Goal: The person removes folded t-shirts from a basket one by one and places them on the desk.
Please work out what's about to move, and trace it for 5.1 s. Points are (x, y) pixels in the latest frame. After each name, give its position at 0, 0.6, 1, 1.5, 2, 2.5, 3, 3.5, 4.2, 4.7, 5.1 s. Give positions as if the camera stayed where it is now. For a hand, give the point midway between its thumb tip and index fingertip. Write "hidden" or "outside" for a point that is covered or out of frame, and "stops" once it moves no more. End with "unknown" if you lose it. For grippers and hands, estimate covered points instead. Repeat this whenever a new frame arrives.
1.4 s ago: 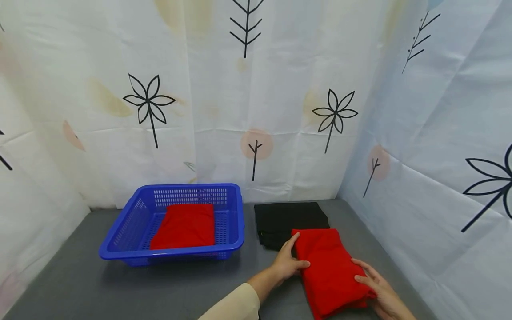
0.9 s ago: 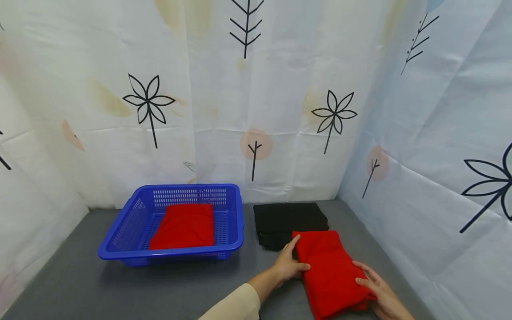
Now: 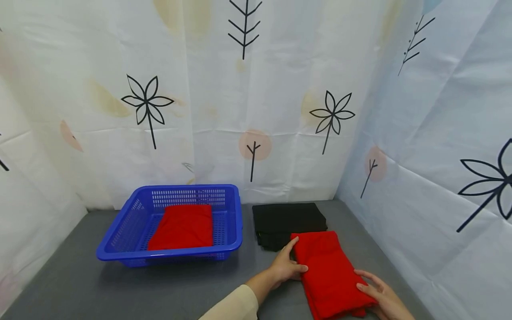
left hand: (303, 256) (302, 255) (300, 257) (292, 252) (280, 230) (253, 211) (215, 198) (193, 200) (178, 206) (169, 207) (167, 209)
right hand: (355, 279) (362, 290) (365, 289) (359, 271) (332, 251) (292, 224) (247, 217) (218, 224) (203, 226) stops

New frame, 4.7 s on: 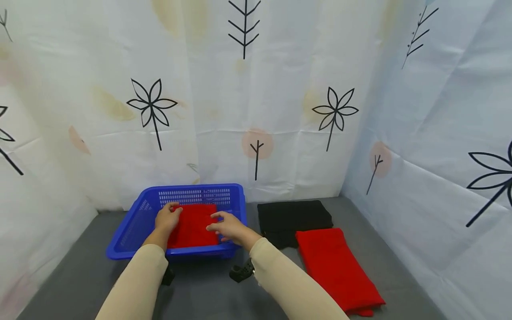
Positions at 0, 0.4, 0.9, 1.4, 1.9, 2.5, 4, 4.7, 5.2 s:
right hand: (206, 224) (205, 227) (206, 231) (206, 234) (206, 235) (205, 236) (205, 230) (205, 225) (205, 223)

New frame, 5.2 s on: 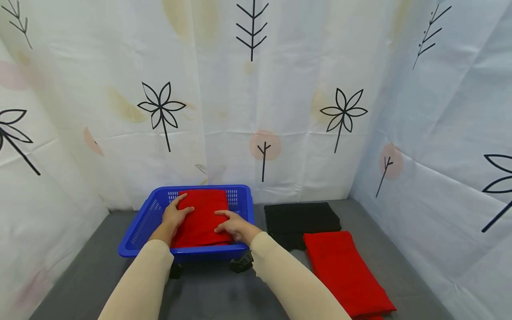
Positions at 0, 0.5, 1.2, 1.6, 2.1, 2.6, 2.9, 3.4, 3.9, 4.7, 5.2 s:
folded red t-shirt: (202, 218) (203, 216) (205, 213) (208, 213) (211, 214) (214, 218) (217, 219) (222, 222) (226, 229) (232, 237) (237, 242)
right hand: (213, 224) (213, 220) (215, 214) (219, 213) (222, 213) (227, 216) (229, 217) (236, 219) (241, 226) (247, 234) (252, 239)

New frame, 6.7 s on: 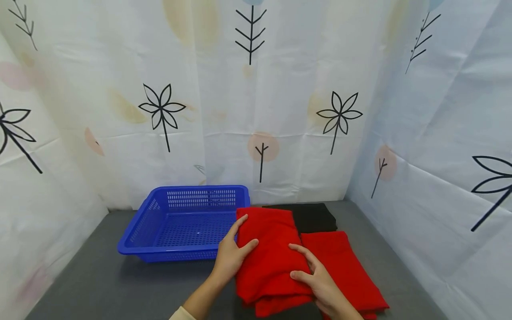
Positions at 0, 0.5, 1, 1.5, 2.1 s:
folded red t-shirt: (272, 259) (284, 267) (287, 273) (287, 277) (284, 282)
left hand: (251, 228) (265, 240) (271, 252) (269, 260) (267, 266)
right hand: (288, 258) (299, 266) (304, 276) (305, 282) (304, 290)

